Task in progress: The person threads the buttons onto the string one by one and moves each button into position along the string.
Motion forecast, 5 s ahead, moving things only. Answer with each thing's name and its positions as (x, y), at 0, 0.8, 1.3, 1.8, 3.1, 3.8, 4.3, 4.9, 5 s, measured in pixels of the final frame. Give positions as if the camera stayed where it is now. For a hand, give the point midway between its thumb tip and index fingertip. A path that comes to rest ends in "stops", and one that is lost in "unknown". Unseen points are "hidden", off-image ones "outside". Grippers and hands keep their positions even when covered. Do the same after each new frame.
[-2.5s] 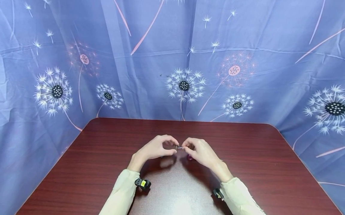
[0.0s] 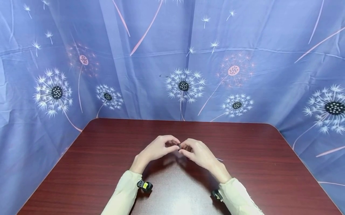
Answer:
brown button: (180, 147) (180, 147) (180, 148) (179, 149) (183, 155) (186, 158) stops
right hand: (181, 151) (181, 149) (181, 149) (181, 151) (184, 154) (188, 158) (188, 155) (184, 148) (182, 149)

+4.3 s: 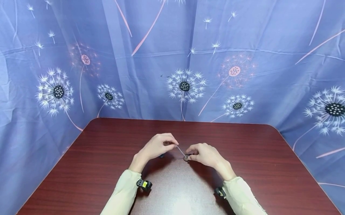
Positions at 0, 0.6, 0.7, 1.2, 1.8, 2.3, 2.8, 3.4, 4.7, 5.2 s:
dark blue button: (162, 156) (162, 156) (162, 156) (162, 156) (162, 156) (162, 155) (161, 154) (160, 155) (165, 152) (168, 148)
left hand: (179, 145) (179, 147) (179, 147) (180, 149) (176, 150) (170, 153) (166, 156) (164, 156) (167, 153) (170, 149)
right hand: (189, 155) (185, 148) (183, 149) stops

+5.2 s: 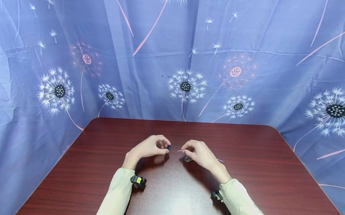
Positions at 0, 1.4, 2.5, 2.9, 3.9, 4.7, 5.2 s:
dark blue button: (169, 148) (176, 148) (178, 150) stops
left hand: (171, 149) (177, 149) (180, 151) stops

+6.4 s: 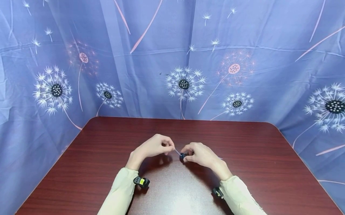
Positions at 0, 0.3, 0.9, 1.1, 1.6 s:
right hand: (184, 157) (185, 158) (187, 157) (193, 153) (204, 151)

